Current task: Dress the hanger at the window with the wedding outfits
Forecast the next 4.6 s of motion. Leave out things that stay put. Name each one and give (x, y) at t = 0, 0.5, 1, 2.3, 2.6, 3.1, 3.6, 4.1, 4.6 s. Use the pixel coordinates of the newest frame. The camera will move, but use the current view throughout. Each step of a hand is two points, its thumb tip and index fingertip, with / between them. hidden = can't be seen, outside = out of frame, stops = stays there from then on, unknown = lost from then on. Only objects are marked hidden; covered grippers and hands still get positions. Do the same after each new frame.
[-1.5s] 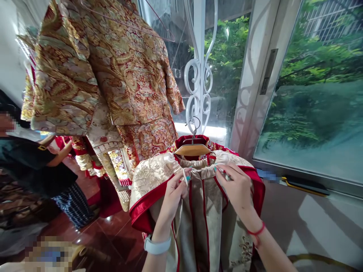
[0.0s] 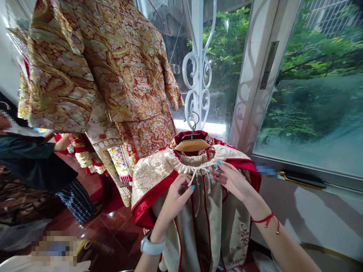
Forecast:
left hand: (195, 186)/(193, 189) (188, 185)/(187, 191) (183, 184)/(183, 188) (165, 195)/(165, 183) (141, 193)/(142, 179) (143, 197)/(130, 184) (137, 216)/(134, 200) (158, 194)/(137, 182) (136, 204)/(132, 184)
right hand: (217, 163)/(215, 168) (222, 164)/(222, 169) (225, 170)/(228, 174) (249, 175)/(251, 156) (260, 160)/(246, 148) (253, 183)/(253, 170) (249, 191)/(254, 200) (241, 166)/(237, 148) (239, 166)/(231, 149)

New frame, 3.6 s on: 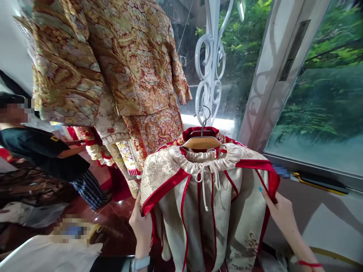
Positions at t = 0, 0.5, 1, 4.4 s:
cream skirt with red trim and drawstring: (205, 208) (210, 209) (207, 208) (210, 214)
gold sequined jacket with red trim: (48, 255) (48, 255) (48, 255) outside
left hand: (144, 208)/(141, 193) (164, 189)/(143, 176) (143, 198)/(139, 178) outside
right hand: (260, 191)/(266, 201) (254, 165)/(251, 146) (252, 165)/(244, 146) outside

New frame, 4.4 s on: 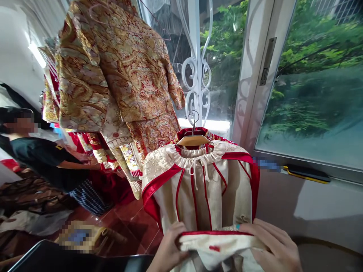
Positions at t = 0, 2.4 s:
gold sequined jacket with red trim: (218, 249) (136, 176)
left hand: (196, 254)/(186, 249) (144, 146)/(143, 150)
right hand: (258, 239)/(242, 232) (234, 153)/(221, 145)

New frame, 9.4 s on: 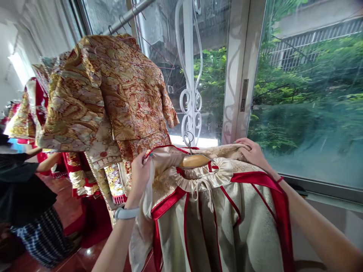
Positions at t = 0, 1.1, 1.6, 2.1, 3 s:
gold sequined jacket with red trim: (184, 157) (203, 159) (207, 156) (200, 155) (207, 164)
left hand: (152, 156)/(153, 154) (252, 193)/(249, 174) (228, 162)/(227, 165) unknown
right hand: (235, 146)/(234, 144) (244, 153)/(241, 154) (243, 143)/(240, 142) (247, 170)/(241, 164) (267, 185)/(262, 180)

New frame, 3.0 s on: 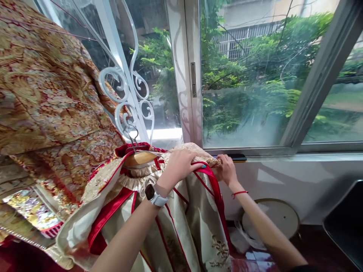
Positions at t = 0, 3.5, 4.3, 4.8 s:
gold sequined jacket with red trim: (162, 160) (169, 188) (165, 196) (159, 199)
left hand: (204, 164)/(199, 158) (169, 209)/(169, 217) (155, 209)/(157, 214) (149, 191)/(148, 190)
right hand: (217, 165)/(213, 161) (199, 193)/(200, 163) (179, 177)/(177, 164) (186, 171)/(183, 160)

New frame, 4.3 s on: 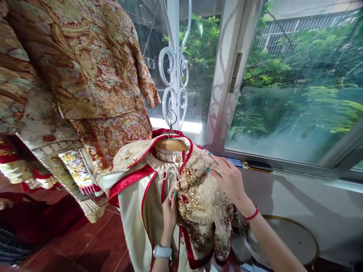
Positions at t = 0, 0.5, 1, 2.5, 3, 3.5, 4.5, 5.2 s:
gold sequined jacket with red trim: (190, 185) (186, 186) (196, 179) (191, 174) (190, 158) (195, 176) (194, 179) (198, 177)
left hand: (177, 194)/(177, 199) (178, 177)/(176, 176) (191, 176)/(190, 170) unknown
right hand: (210, 171)/(209, 158) (216, 166)/(214, 155) (210, 232)/(218, 218) (218, 220)/(226, 203) (260, 203)/(252, 198) (201, 225)/(199, 205) (208, 184)/(215, 169) (205, 214)/(210, 208)

